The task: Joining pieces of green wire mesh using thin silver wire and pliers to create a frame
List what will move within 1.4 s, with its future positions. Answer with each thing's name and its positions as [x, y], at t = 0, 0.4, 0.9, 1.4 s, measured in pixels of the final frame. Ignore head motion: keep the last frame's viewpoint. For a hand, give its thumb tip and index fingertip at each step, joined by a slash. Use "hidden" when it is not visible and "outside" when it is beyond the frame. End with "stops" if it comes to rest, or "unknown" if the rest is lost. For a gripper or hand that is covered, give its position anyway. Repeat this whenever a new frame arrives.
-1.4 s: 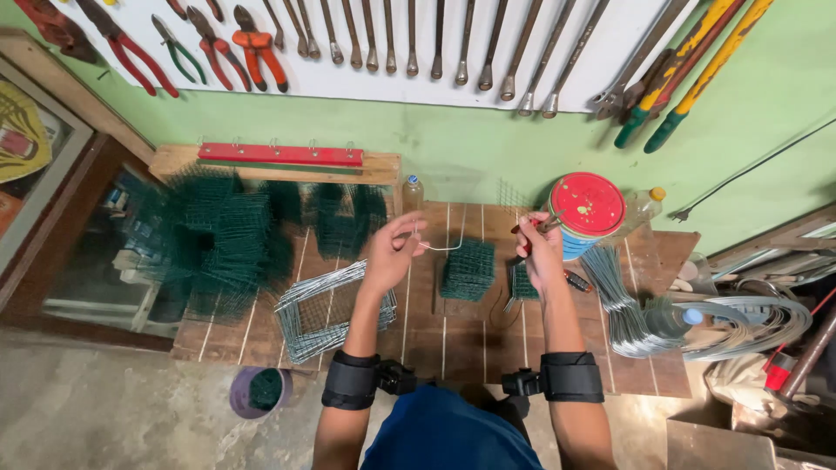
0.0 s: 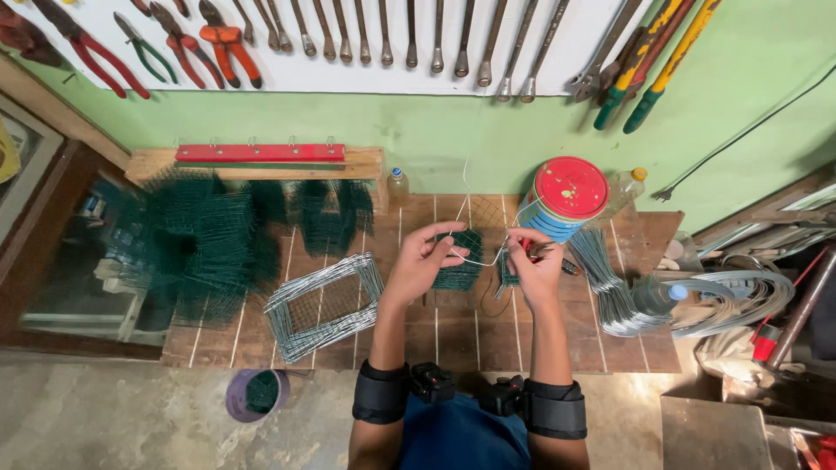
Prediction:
left hand: [451, 241]/[464, 226] [450, 241]/[456, 211] stops
right hand: [514, 242]/[511, 234] [516, 231]/[529, 218] [498, 231]/[504, 229] [500, 229]/[503, 223]

